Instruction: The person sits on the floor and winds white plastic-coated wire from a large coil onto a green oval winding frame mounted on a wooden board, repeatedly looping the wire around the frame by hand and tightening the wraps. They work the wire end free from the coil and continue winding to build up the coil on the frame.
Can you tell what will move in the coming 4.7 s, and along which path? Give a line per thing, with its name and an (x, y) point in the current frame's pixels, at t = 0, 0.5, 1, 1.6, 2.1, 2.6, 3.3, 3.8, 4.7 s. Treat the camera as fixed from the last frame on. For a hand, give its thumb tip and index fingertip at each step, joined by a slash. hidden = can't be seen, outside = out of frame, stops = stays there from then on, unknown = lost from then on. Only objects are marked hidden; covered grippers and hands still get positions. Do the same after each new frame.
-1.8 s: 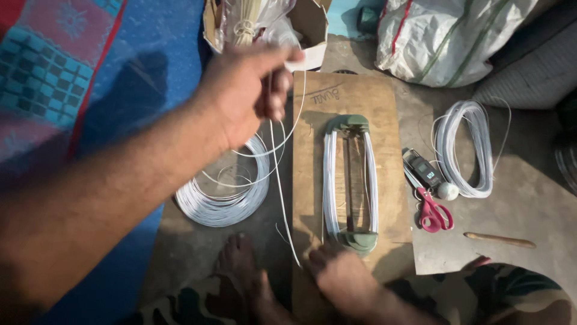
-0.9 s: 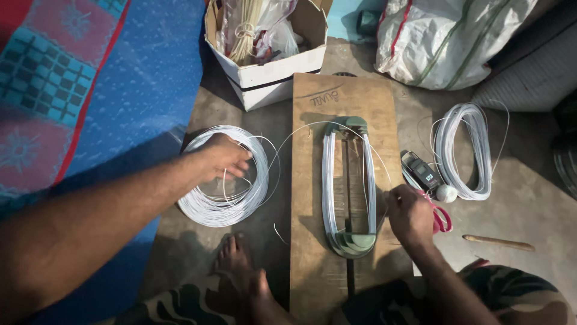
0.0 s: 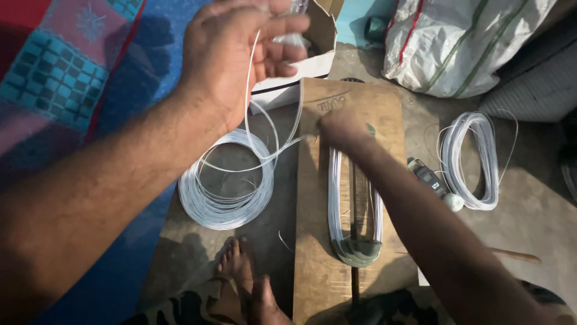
white plastic-coated wire strand: (275, 153) (320, 217) (336, 182) (345, 129) (299, 112) (259, 204) (345, 178) (330, 130) (328, 184)
left hand: (264, 10)/(283, 5) (319, 175)/(314, 163) (301, 174)/(293, 197) (296, 109)/(301, 105) (280, 89)/(272, 81) (281, 83)/(287, 82) (286, 202)/(282, 208) (290, 105)/(294, 103) (301, 142)/(292, 165)
right hand: (320, 131)/(322, 129) (334, 298)/(336, 288) (379, 256)/(383, 261) (393, 138)/(399, 138) (339, 116)/(340, 115) (315, 298)/(303, 276) (395, 220)/(397, 227) (370, 123)/(370, 130) (373, 271)/(376, 268)

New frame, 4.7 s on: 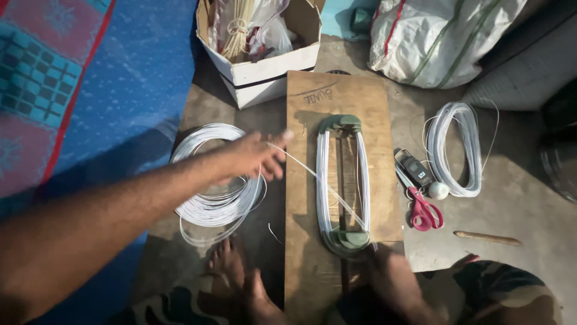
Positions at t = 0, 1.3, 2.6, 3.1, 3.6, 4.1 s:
white plastic-coated wire strand: (316, 176) (284, 145) (282, 100) (306, 81) stops
pink-handled scissors: (420, 204) (420, 204) (420, 204) (420, 204) (399, 203) (399, 227)
left hand: (288, 135)/(281, 159) (255, 146)/(256, 146) (209, 117)/(207, 118) (361, 185)/(380, 144) (350, 310)/(355, 287) (337, 218)/(345, 205)
right hand: (364, 260)/(367, 257) (306, 128)/(310, 127) (356, 121)/(366, 108) (414, 192)/(422, 188) (386, 216)/(398, 208) (416, 200)/(422, 200)

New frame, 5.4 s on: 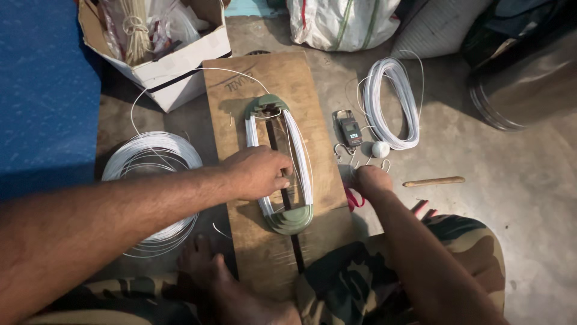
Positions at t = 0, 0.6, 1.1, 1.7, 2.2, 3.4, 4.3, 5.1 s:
thin white tying string: (362, 163) (356, 157) (325, 183) (316, 179) (310, 171) (312, 194) (312, 198) (304, 194)
left hand: (285, 185)/(284, 177) (316, 166)/(324, 149) (322, 197)/(331, 183) (301, 166)/(296, 165) (286, 146)/(280, 151) (304, 184)/(296, 189) (307, 187)/(291, 194) (289, 195)/(292, 190)
right hand: (351, 183)/(359, 178) (357, 176)/(356, 175) (334, 187)/(334, 191) (331, 188)/(331, 194) (328, 187)/(327, 190) (320, 195)/(322, 199) (319, 200)/(321, 203) (311, 196)/(312, 193)

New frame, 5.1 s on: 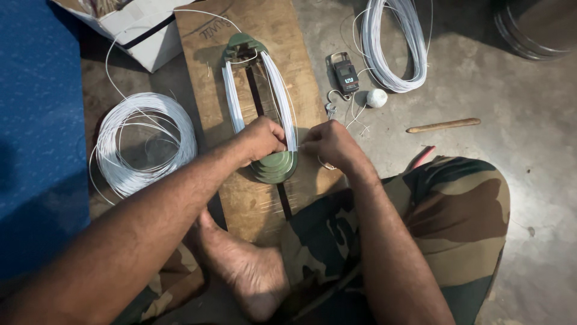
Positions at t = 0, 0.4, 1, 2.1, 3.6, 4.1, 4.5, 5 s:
thin white tying string: (297, 147) (293, 144) (304, 135) (298, 127) (309, 121) (305, 117) (305, 117) (314, 107)
left hand: (284, 150)/(287, 146) (281, 147)/(286, 143) (298, 145)/(302, 136) (293, 126)/(290, 121) (299, 135)/(295, 136) (281, 127)/(276, 123) (281, 122)/(281, 117) (299, 126)/(304, 124)
right hand: (305, 149)/(306, 146) (297, 147)/(302, 145) (314, 143)/(314, 143) (299, 129)/(298, 133) (316, 127)/(308, 140) (309, 142)/(310, 146) (303, 125)/(300, 132) (295, 135)/(296, 130)

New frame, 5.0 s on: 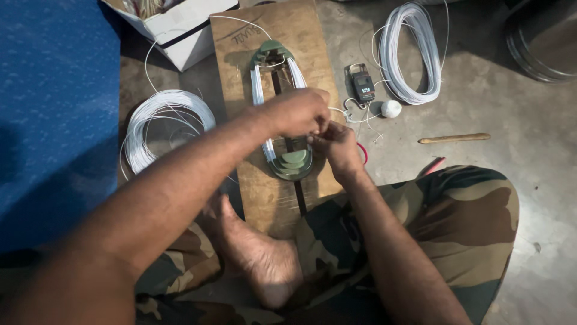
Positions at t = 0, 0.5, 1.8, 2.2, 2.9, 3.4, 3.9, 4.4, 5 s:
pink-handled scissors: (361, 151) (361, 151) (361, 151) (361, 151) (361, 151) (361, 151) (361, 151) (361, 151) (358, 174)
thin white tying string: (332, 112) (324, 127) (325, 126) (324, 128) (324, 124) (327, 126) (327, 125) (331, 108) (327, 115)
left hand: (316, 129)/(321, 127) (309, 131)/(321, 118) (310, 137)/(309, 135) (312, 138)/(313, 132) (315, 135)/(315, 128) (314, 123)/(327, 111) (315, 119)/(319, 104) (314, 140)/(314, 134) (315, 140)/(312, 134)
right hand: (312, 137)/(313, 133) (316, 133)/(318, 133) (321, 132)/(319, 131) (321, 133)/(322, 132) (322, 133)/(326, 131) (320, 130)/(324, 128) (323, 133)/(325, 132) (357, 101)/(359, 97) (348, 150)/(358, 153)

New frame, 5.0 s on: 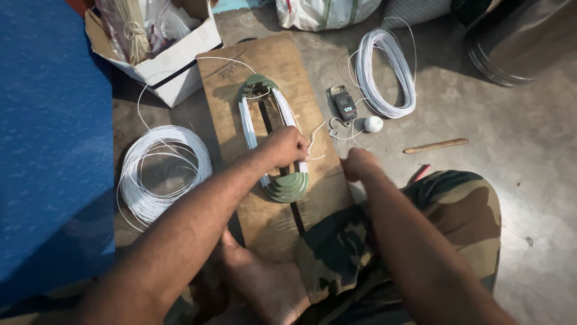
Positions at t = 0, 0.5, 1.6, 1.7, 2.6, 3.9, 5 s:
pink-handled scissors: (351, 190) (351, 207) (312, 188) (312, 188) (289, 215) stops
thin white tying string: (315, 135) (313, 133) (326, 145) (326, 145) (329, 135) (327, 129) (317, 107)
left hand: (307, 160)/(303, 155) (305, 144)/(301, 140) (317, 153)/(313, 148) (318, 152)/(315, 147) (319, 135)/(316, 131) (307, 130)/(307, 132) (264, 110)/(263, 111)
right hand: (339, 166)/(349, 168) (347, 223)/(345, 222) (306, 197)/(314, 208) (311, 196)/(312, 204) (317, 223)/(305, 201) (351, 133)/(356, 130) (385, 106)/(388, 103)

